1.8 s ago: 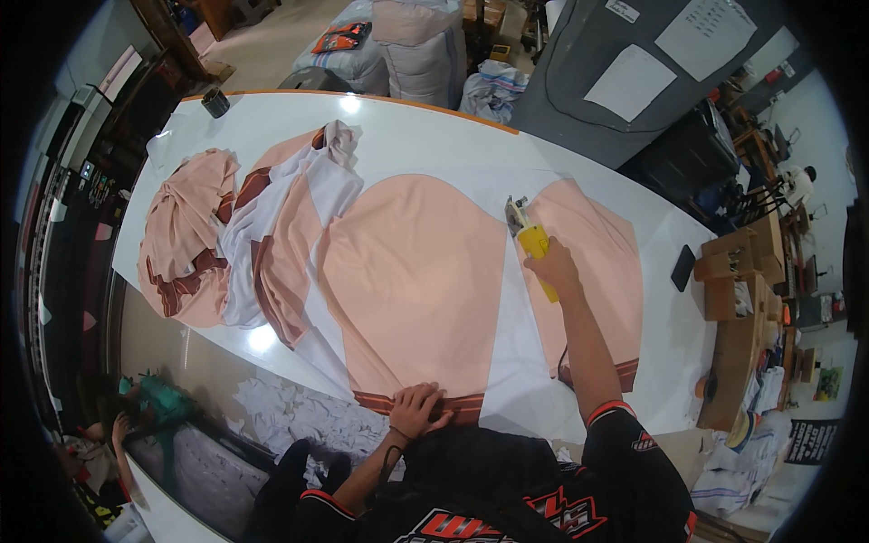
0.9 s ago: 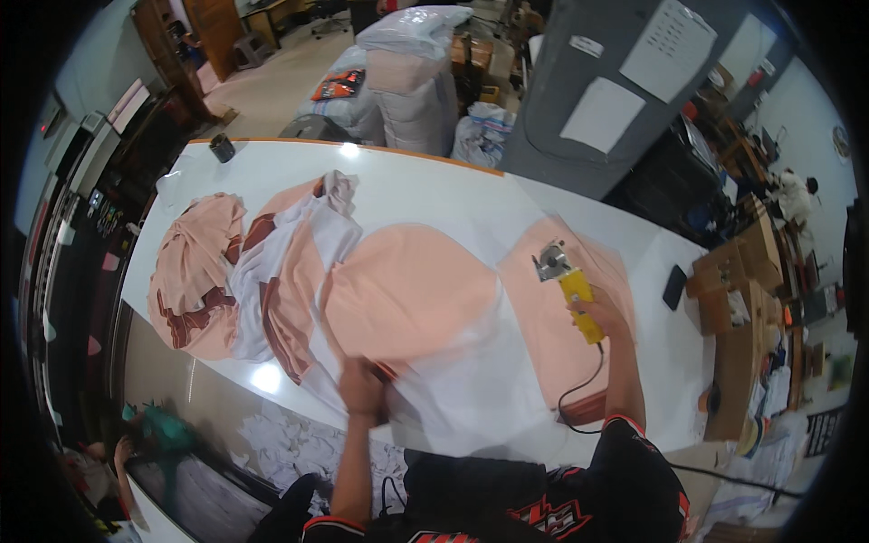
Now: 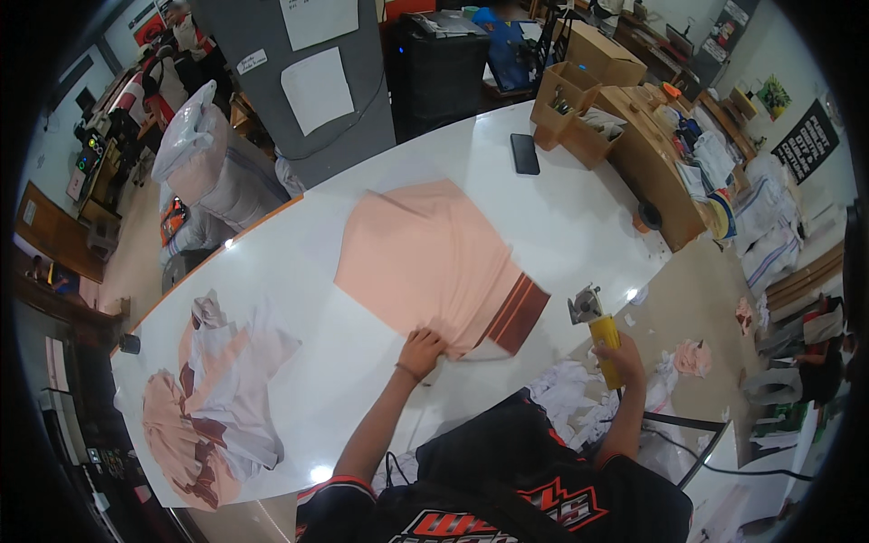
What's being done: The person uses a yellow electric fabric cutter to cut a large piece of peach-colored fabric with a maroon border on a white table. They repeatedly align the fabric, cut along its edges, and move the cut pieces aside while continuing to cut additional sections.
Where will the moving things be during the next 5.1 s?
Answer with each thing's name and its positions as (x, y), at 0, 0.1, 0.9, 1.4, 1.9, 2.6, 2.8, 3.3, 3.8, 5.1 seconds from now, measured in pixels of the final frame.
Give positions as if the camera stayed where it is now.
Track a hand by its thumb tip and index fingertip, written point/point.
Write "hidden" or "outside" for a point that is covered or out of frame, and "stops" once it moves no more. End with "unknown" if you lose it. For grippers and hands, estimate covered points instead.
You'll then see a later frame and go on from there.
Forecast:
yellow electric fabric cutter: (603, 331) (603, 337) (497, 309) (572, 350) (548, 381) (536, 350) (534, 334) (522, 290) (507, 263) (406, 238)
peach fabric panel with maroon border: (432, 269) (411, 288) (354, 344) (415, 341) (410, 347) (403, 348) (402, 346) (399, 342) (403, 335) (400, 346)
left hand: (440, 356)/(442, 349) (384, 384)/(386, 381) (369, 393)/(349, 382) (379, 442)/(348, 431) (355, 438)/(324, 432) (358, 439)/(327, 432) (360, 438)/(327, 433) (362, 440)/(323, 434) (355, 440)/(319, 438) (349, 457)/(321, 461)
right hand: (598, 352)/(602, 342) (598, 356)/(602, 347) (499, 328)/(503, 324) (566, 369)/(581, 355) (543, 400)/(562, 384) (532, 371)/(552, 354) (531, 356)/(550, 338) (527, 313)/(539, 294) (517, 283)/(523, 259) (424, 248)/(412, 223)

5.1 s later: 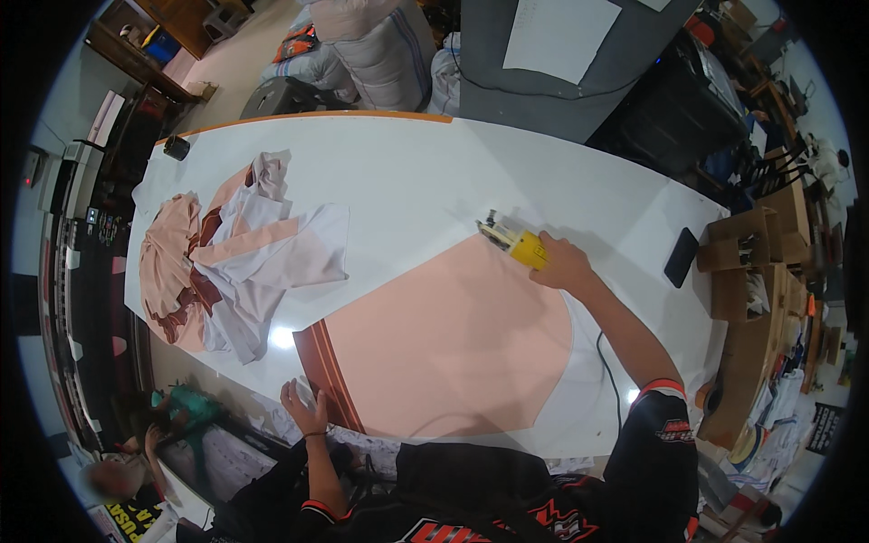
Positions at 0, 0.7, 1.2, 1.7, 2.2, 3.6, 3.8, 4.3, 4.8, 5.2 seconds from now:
yellow electric fabric cutter: (525, 248) (603, 309) (579, 488) (606, 422) (628, 349) (629, 349) (621, 348) (623, 367) stops
peach fabric panel with maroon border: (441, 346) (450, 339) (455, 342) (459, 330) (456, 333) (168, 308) (165, 307) (167, 289) (155, 303) (155, 303)
long peach and white printed fabric sheet: (269, 254) (269, 254) (269, 254) (269, 254) (269, 254) (269, 254) (269, 254) (269, 254) (261, 243) (268, 290)
left hand: (320, 392)/(292, 380) (351, 379)/(327, 362) (359, 356)/(322, 334) (370, 335)/(347, 314) (387, 366)/(372, 354) (220, 305)/(207, 310) (200, 326)/(191, 341) (154, 294)/(153, 297) (263, 261)/(255, 247) (411, 376)/(417, 358)
right hand: (535, 275)/(543, 237) (587, 319)/(591, 310) (561, 489)/(566, 481) (588, 420)/(587, 416) (609, 349)/(629, 346) (613, 367)/(647, 358) (616, 362)/(647, 361) (439, 359)/(440, 343) (432, 347)/(437, 338) (414, 351)/(424, 327)

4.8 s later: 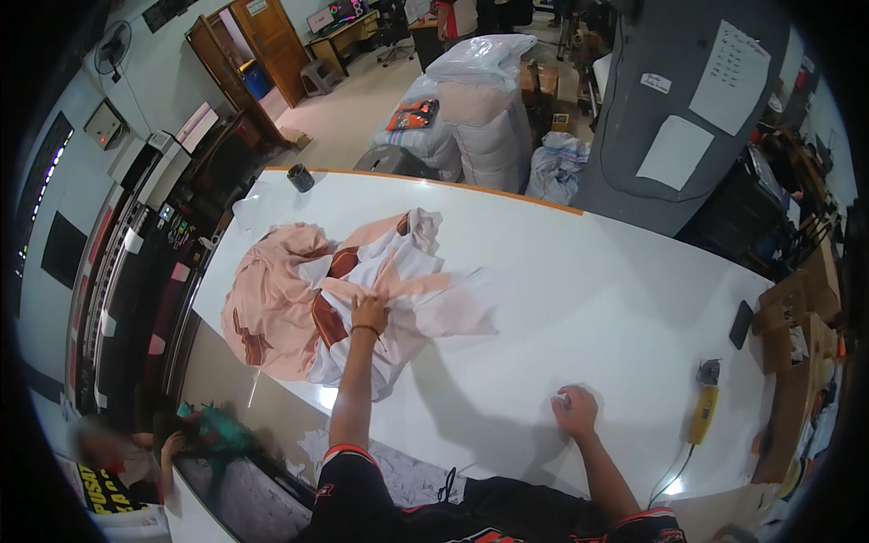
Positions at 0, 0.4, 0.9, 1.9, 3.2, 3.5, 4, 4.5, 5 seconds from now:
long peach and white printed fabric sheet: (394, 292) (423, 333) (510, 352) (629, 481) (536, 346) (516, 352) (526, 347) (528, 352) (518, 357)
left hand: (392, 309)/(385, 294) (557, 417)/(566, 401) (478, 408)/(482, 389) (333, 328)/(316, 328) (299, 369)/(287, 352) (359, 382)/(347, 366) (487, 364)/(458, 329) (481, 401)/(483, 374) (479, 480)/(488, 478)
right hand: (556, 402)/(563, 394) (559, 397)/(571, 376) (668, 417)/(695, 410) (740, 456)/(765, 447) (637, 455)/(637, 438) (615, 437)/(619, 423) (638, 409)/(663, 402) (657, 436)/(660, 441) (688, 409)/(695, 411)

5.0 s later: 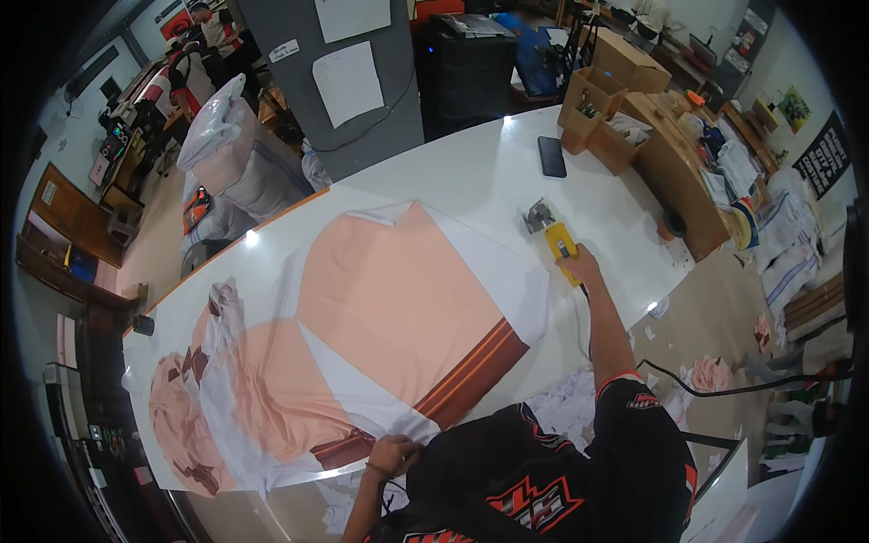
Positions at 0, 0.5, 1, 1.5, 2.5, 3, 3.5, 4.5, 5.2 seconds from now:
yellow electric fabric cutter: (558, 240) (585, 303) (585, 398) (566, 397) (541, 388) (515, 358) (478, 306) (415, 210) (419, 198)
left hand: (418, 455)/(423, 448) (444, 419)/(431, 389) (438, 435)/(431, 414) (427, 442)/(420, 428) (409, 434)/(401, 425) (413, 436)/(398, 424) (416, 435)/(397, 425) (420, 439)/(401, 429) (426, 410)/(412, 394)
right hand: (556, 261)/(570, 256) (574, 325)/(594, 308) (583, 402)/(595, 371) (573, 381)/(583, 355) (561, 367)/(570, 340) (543, 345)/(554, 317) (520, 310)/(531, 281) (472, 239)/(480, 216) (455, 224)/(467, 207)

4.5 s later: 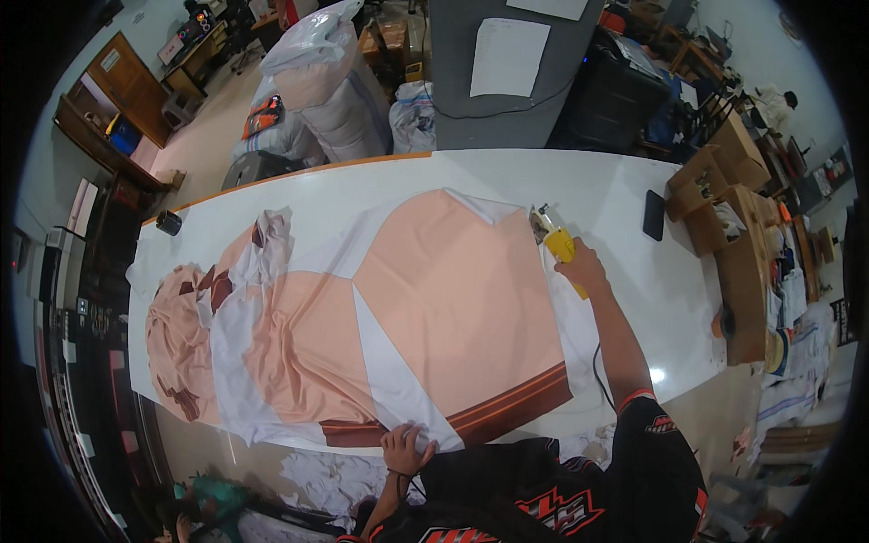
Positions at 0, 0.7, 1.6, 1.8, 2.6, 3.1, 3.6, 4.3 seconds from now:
yellow electric fabric cutter: (558, 243) (553, 225) (609, 338) (611, 339) (610, 336) (611, 341) (611, 334) (625, 350)
long peach and white printed fabric sheet: (387, 315) (388, 317) (373, 356) (388, 350) (388, 352) (390, 346) (390, 348) (398, 343)
left hand: (433, 441)/(419, 427) (453, 418)/(446, 399) (487, 339)/(474, 311) (535, 356)/(530, 319) (413, 272)/(368, 255) (394, 234)/(359, 217) (522, 392)/(507, 355) (541, 405)/(528, 378)
right hand: (559, 267)/(573, 246) (546, 244)/(561, 230) (603, 352)/(602, 347) (605, 352)/(604, 348) (609, 350)/(604, 349) (608, 356)/(604, 354) (610, 345)/(604, 347) (623, 370)/(632, 354)

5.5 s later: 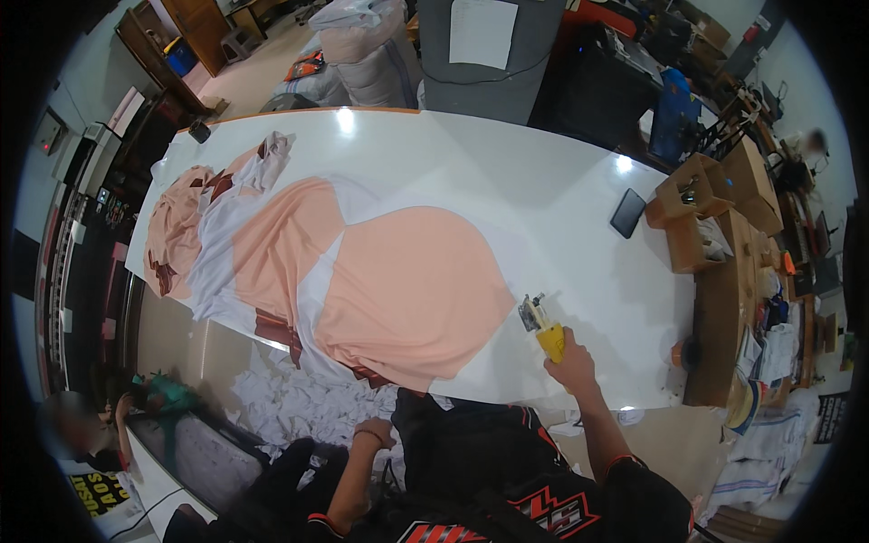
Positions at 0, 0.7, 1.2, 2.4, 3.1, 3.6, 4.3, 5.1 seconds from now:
yellow electric fabric cutter: (549, 338) (538, 311) (526, 272) (484, 209) (438, 195) (409, 201) (379, 211) (562, 256)
left hand: (394, 441)/(390, 428) (384, 442)/(377, 436) (374, 445)/(368, 443) (371, 447)/(365, 444) (378, 450)/(373, 449) (377, 451)/(373, 451) (375, 449)/(371, 452) (353, 395)/(349, 386)
right hand: (550, 361)/(566, 330) (541, 336)/(555, 303) (530, 297)/(541, 264) (502, 223)/(489, 193) (459, 202)/(439, 183) (431, 207)/(410, 188) (401, 217)/(384, 196) (557, 272)/(564, 267)

